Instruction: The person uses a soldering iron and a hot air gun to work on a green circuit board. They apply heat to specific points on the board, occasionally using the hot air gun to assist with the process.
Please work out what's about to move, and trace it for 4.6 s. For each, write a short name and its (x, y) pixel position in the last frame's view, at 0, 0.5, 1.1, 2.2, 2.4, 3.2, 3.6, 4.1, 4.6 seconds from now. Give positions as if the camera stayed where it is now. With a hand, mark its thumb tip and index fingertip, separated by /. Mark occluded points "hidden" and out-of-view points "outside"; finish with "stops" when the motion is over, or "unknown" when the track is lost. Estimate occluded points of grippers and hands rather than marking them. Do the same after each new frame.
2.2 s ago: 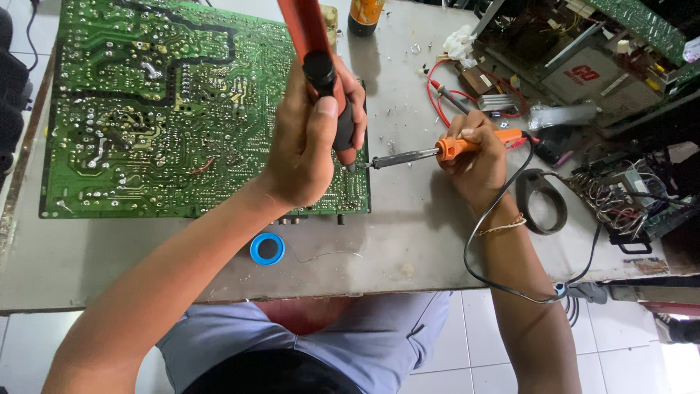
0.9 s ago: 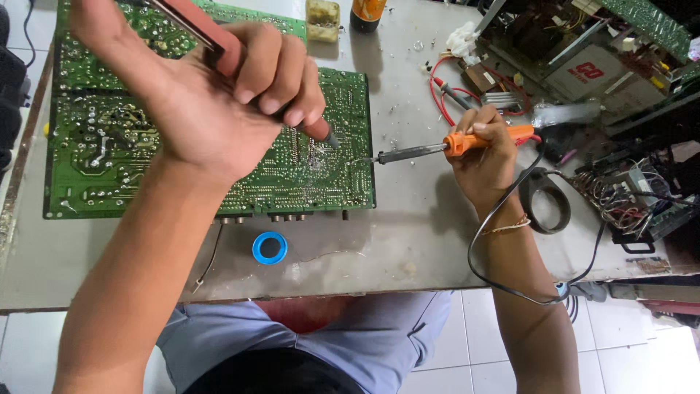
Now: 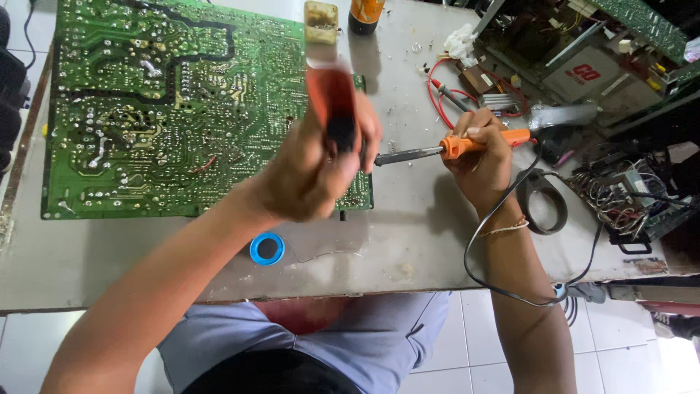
red and black desoldering pump: (340, 123) (355, 205) (364, 204) (278, 66) (277, 62) (229, 63) (275, 49) (295, 57) (308, 68)
left hand: (354, 150)/(370, 139) (363, 227)/(381, 194) (379, 220)/(388, 194) (278, 58)/(289, 47) (271, 50)/(297, 49) (185, 2)/(242, 45) (265, 29)/(285, 27) (296, 47)/(312, 33) (309, 73)/(324, 66)

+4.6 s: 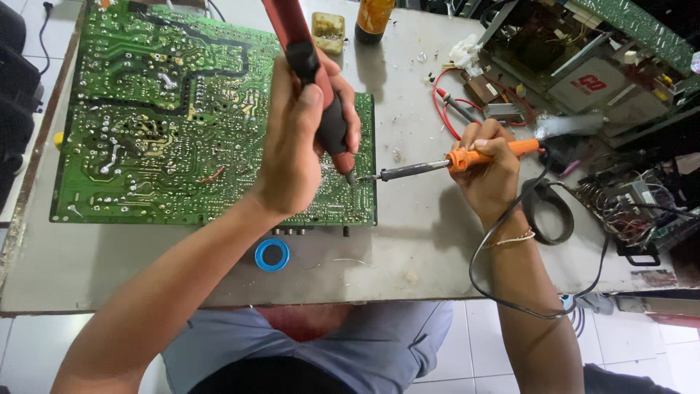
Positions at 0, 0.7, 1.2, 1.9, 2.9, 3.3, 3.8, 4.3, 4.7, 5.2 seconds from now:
red and black desoldering pump: (317, 82) (340, 91) (349, 92) (237, 75) (322, 78) (344, 96) (344, 97) (351, 104) (258, 88) (233, 72)
orange-handled soldering iron: (458, 160) (458, 160) (463, 159) (459, 158) (452, 157) (451, 156) (451, 156) (471, 151) (460, 156) (458, 156)
left hand: (318, 88)/(333, 80) (346, 98)/(353, 98) (357, 109)/(364, 112) (110, 33)/(239, 111) (327, 81)/(344, 70) (351, 111)/(356, 117) (351, 111)/(360, 113) (361, 129)/(367, 127) (132, 41)/(260, 121) (195, 21)/(244, 77)
right hand: (476, 145)/(487, 157) (477, 143)/(486, 156) (482, 143)/(491, 155) (477, 140)/(485, 151) (468, 141)/(481, 153) (468, 140)/(478, 150) (469, 140)/(478, 150) (491, 135)/(497, 146) (478, 136)/(485, 148) (476, 139)/(486, 150)

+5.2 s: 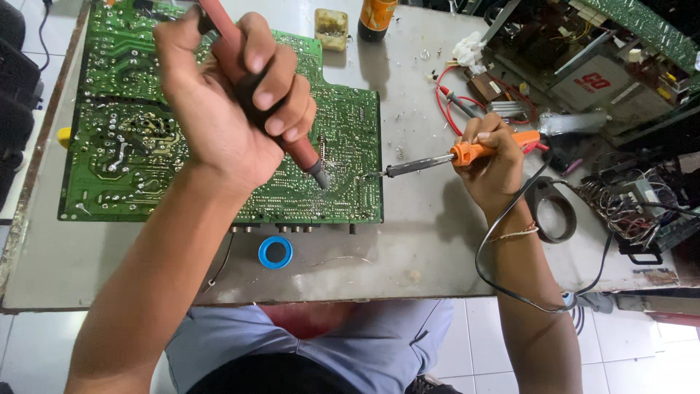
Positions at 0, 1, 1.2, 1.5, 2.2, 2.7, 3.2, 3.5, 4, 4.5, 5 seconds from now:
red and black desoldering pump: (241, 68) (345, 87) (340, 90) (349, 95) (307, 86) (233, 79) (247, 65) (298, 75) (322, 90) (326, 91) (329, 89)
orange-handled soldering iron: (462, 154) (463, 155) (463, 155) (464, 155) (475, 153) (464, 162) (463, 160) (460, 162) (468, 197) (425, 278) (399, 291)
left hand: (203, 16)/(251, 73) (356, 99)/(370, 107) (351, 104)/(363, 106) (360, 111)/(372, 112) (308, 108)/(330, 89) (135, 33)/(238, 124) (206, 21)/(265, 67) (275, 61)/(318, 78) (330, 100)/(344, 96) (336, 102)/(347, 99) (341, 103)/(346, 101)
right hand: (479, 137)/(490, 148) (481, 138)/(490, 149) (482, 138)/(490, 150) (482, 138)/(491, 149) (495, 135)/(501, 149) (484, 144)/(489, 155) (483, 143)/(488, 156) (477, 146)/(488, 157) (491, 188)/(498, 204) (449, 292)/(450, 313) (414, 310)/(415, 325)

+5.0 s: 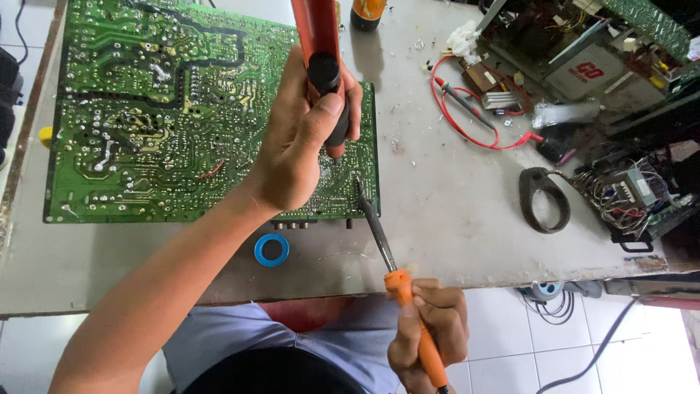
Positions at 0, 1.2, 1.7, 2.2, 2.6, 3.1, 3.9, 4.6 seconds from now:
red and black desoldering pump: (327, 82) (331, 85) (331, 85) (332, 85) (331, 85) (305, 78) (276, 65) (307, 69)
orange-handled soldering iron: (398, 285) (400, 292) (399, 298) (399, 302) (400, 307) (512, 199) (432, 81) (377, 70)
left hand: (340, 97)/(344, 95) (344, 99)/(343, 99) (342, 99)/(343, 98) (343, 100)/(345, 100) (342, 99)/(345, 98) (317, 88)/(327, 82) (272, 66)/(294, 60) (312, 74)/(323, 80)
right hand: (414, 303)/(415, 317) (414, 315)/(414, 322) (412, 322)/(412, 328) (411, 327)/(411, 333) (411, 332)/(413, 342) (548, 207)/(546, 230) (442, 19)/(435, 39) (369, 3)/(371, 38)

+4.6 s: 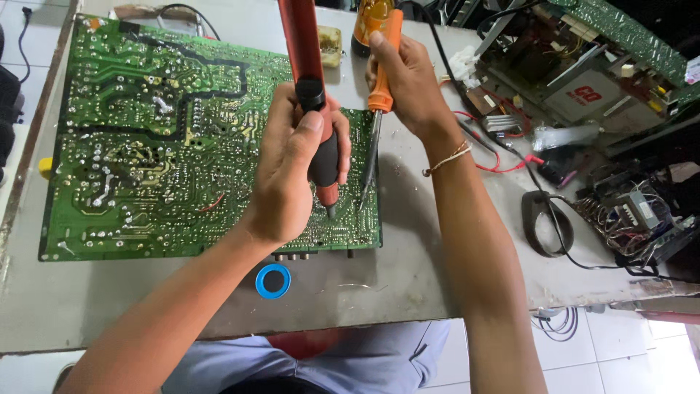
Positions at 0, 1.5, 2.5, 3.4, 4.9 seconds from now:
red and black desoldering pump: (314, 109) (321, 112) (322, 112) (323, 115) (329, 116)
orange-handled soldering iron: (381, 100) (397, 102) (409, 106) (450, 141) (457, 158)
left hand: (319, 117)/(330, 119) (325, 121)/(337, 121) (327, 123)/(339, 120) (327, 123)/(339, 120) (338, 128)/(341, 121)
right hand: (372, 36)/(374, 68) (407, 34)/(397, 61) (422, 39)/(415, 72) (479, 94)/(479, 109) (484, 121)/(486, 143)

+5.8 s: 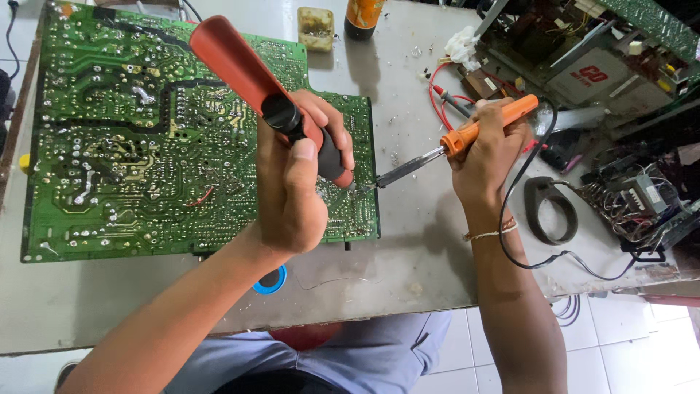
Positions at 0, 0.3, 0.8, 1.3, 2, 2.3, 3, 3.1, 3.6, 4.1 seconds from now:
red and black desoldering pump: (293, 120) (297, 126) (300, 132) (300, 133) (314, 137) (319, 143) (300, 120) (279, 112) (219, 107) (243, 92)
orange-handled soldering iron: (454, 142) (456, 143) (459, 144) (463, 150) (458, 150) (459, 152) (474, 148) (470, 147) stops
left hand: (311, 138)/(325, 129) (316, 148)/(329, 140) (318, 153)/(333, 143) (316, 155)/(332, 147) (329, 159)/(343, 147) (333, 165)/(346, 152) (325, 155)/(330, 123) (184, 144)/(305, 133) (143, 57)/(244, 130) (189, 56)/(255, 72)
right hand: (481, 104)/(483, 128) (485, 102)/(487, 132) (487, 109)/(491, 126) (489, 110)/(494, 124) (482, 111)/(488, 142) (483, 111)/(491, 145) (503, 107)/(502, 133) (498, 108)/(499, 135) (490, 109)/(490, 135) (491, 109)/(490, 132)

